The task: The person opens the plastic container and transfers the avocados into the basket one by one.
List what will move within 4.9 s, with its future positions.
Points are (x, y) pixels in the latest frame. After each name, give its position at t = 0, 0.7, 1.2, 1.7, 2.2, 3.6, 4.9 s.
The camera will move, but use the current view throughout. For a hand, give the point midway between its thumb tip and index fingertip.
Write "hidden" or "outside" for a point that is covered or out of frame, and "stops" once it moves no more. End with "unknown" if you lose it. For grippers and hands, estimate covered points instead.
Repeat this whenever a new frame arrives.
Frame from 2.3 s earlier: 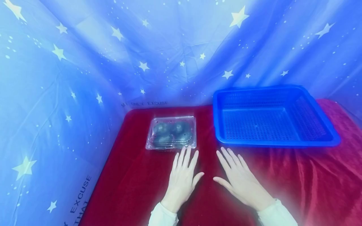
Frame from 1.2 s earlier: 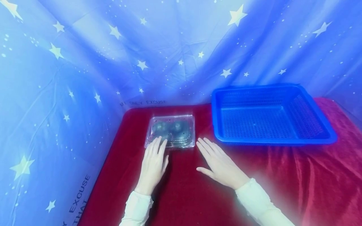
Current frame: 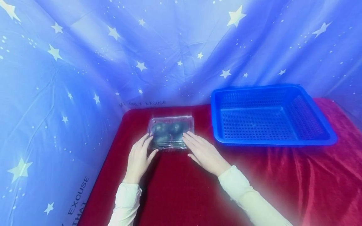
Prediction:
right hand: (190, 147) (188, 143) (187, 143) (186, 140) (186, 141) (187, 142) (185, 139)

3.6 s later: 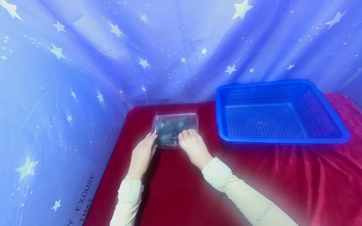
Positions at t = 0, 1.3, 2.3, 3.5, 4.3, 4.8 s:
left hand: (161, 140) (161, 139) (160, 137) (157, 136) (153, 124) (151, 121)
right hand: (191, 140) (189, 137) (189, 137) (188, 135) (192, 122) (192, 115)

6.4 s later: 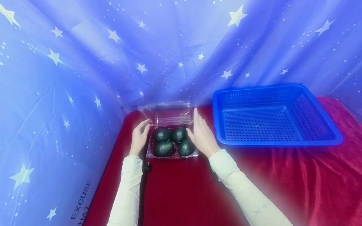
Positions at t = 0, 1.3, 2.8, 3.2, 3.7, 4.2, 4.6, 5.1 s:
left hand: (154, 122) (157, 124) (154, 134) (156, 138) stops
right hand: (196, 118) (199, 124) (187, 135) (188, 149) (188, 151) (186, 150) stops

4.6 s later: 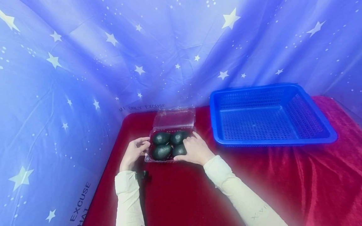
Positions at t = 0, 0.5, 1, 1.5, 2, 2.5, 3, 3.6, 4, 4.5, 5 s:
dark green avocado: (181, 151) (179, 150) (179, 148) (181, 145) (188, 140) (197, 134) (205, 129) (213, 125) (218, 123) (226, 123) (229, 125)
right hand: (184, 152) (182, 151) (178, 149) (181, 146) (189, 139) (198, 134) (207, 127) (215, 123) (219, 121) (227, 120) (231, 123)

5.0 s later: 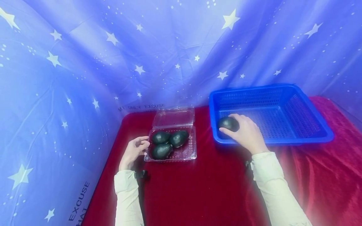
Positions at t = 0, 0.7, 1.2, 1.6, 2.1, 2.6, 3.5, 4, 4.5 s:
dark green avocado: (228, 125) (230, 128) (231, 132) (233, 133) (234, 133) stops
right hand: (230, 122) (232, 125) (235, 127) (235, 125) (226, 120) (214, 121) (196, 127) (187, 134) (182, 142)

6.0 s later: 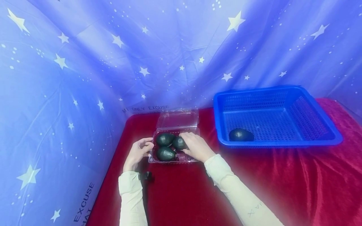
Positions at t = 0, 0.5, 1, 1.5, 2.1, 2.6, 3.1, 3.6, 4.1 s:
dark green avocado: (181, 143) (181, 140) (182, 136) (186, 131) (193, 128) (202, 123) (212, 120) (220, 119) (226, 118)
right hand: (186, 144) (184, 141) (186, 137) (191, 132) (198, 128) (207, 124) (217, 121) (225, 120) (232, 118)

